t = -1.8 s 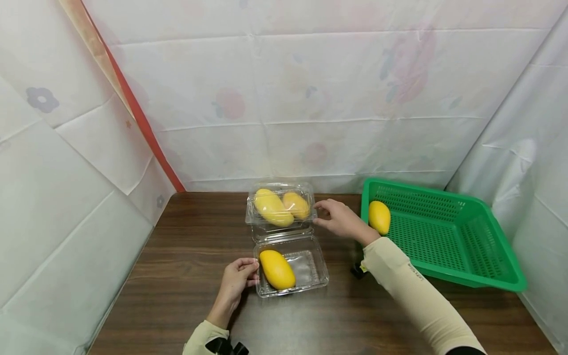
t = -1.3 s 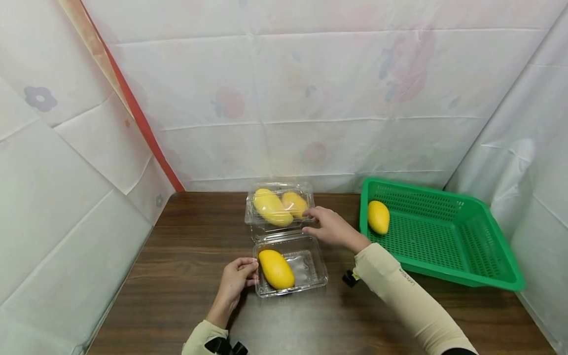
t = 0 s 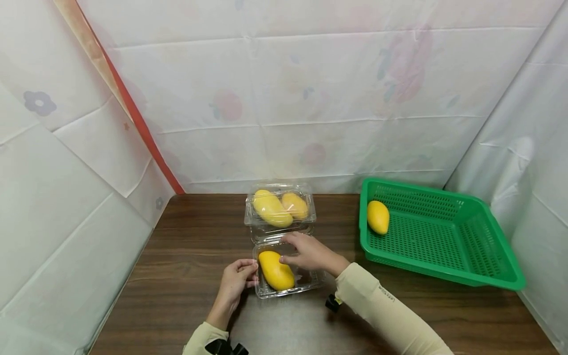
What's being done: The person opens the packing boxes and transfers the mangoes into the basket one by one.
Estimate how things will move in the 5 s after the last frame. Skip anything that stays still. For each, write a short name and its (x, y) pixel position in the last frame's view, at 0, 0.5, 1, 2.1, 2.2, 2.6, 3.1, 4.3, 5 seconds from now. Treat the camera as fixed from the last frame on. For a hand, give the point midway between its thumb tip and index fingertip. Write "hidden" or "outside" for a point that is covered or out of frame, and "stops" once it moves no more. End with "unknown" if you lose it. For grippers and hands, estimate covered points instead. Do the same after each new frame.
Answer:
yellow mango: (276, 271) (276, 271) (275, 270) (274, 269) (274, 270) (278, 269) (282, 266) (289, 253) (297, 235)
right hand: (272, 253) (268, 261) (264, 269) (261, 270) (262, 270) (266, 268) (270, 265) (276, 251) (285, 232)

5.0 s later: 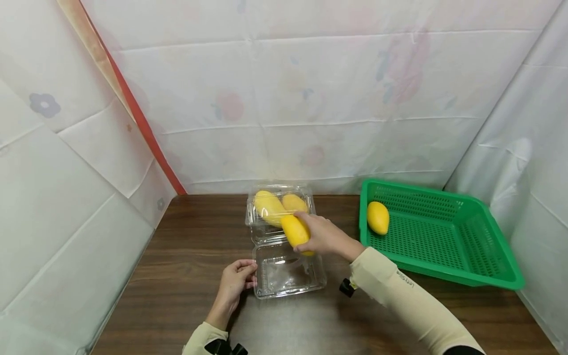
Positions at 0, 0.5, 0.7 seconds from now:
yellow mango: (297, 235) (309, 223) hidden
right hand: (286, 232) (299, 220) unknown

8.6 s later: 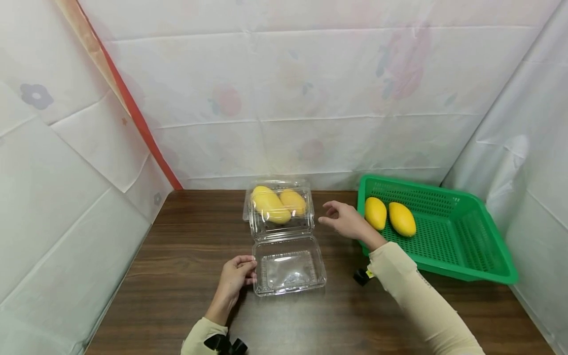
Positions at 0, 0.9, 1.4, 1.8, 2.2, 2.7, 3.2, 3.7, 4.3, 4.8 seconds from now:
open clear plastic clamshell box: (286, 248) (286, 248) (284, 247) (281, 248) (269, 248) (246, 245) (226, 246) (203, 244) (186, 232) (185, 231)
left hand: (248, 263) (248, 262) (246, 263) (243, 263) (230, 261) (208, 259) (186, 260) (161, 256) (143, 241) (136, 239)
right hand: (314, 213) (307, 241) (307, 246) (305, 246) (304, 242) (307, 238) (306, 234) stops

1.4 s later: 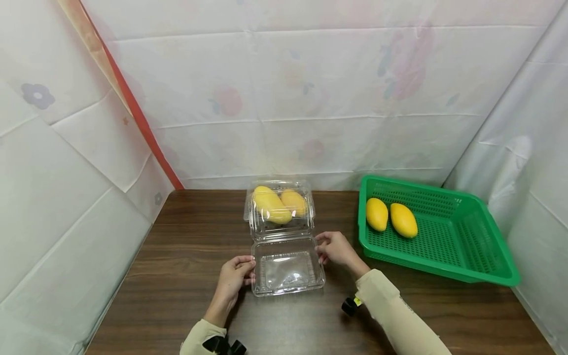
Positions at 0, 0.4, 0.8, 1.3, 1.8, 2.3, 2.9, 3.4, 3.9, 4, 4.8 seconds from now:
open clear plastic clamshell box: (285, 248) (282, 248) (269, 248) (247, 245) (226, 246) (204, 244) (187, 232) stops
left hand: (246, 263) (243, 263) (230, 261) (208, 259) (186, 260) (161, 256) (143, 240) (136, 239) (146, 230) (149, 228) (205, 218)
right hand: (308, 246) (306, 246) (305, 242) (307, 238) (307, 234) (307, 233) (306, 232) (307, 231) (307, 230) (307, 230) (307, 221)

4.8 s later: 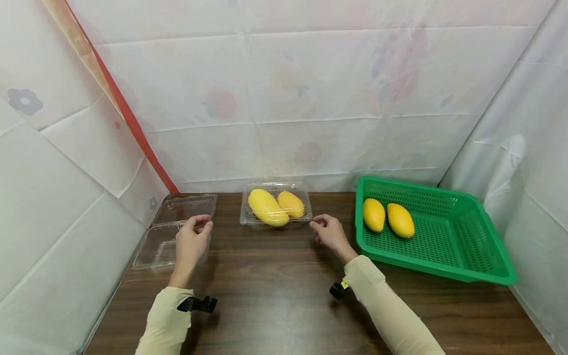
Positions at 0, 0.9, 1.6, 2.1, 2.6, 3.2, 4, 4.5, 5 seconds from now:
closed clear box with two mangoes: (276, 205) (276, 205) (276, 205) (277, 209) (277, 218) (276, 236) (279, 247) stops
left hand: (201, 221) (227, 219) (233, 218) (234, 223) (234, 235) (231, 257) (234, 271) (241, 274) (273, 275)
right hand: (304, 223) (302, 216) (300, 218) (301, 222) (302, 233) (305, 253) (312, 263) stops

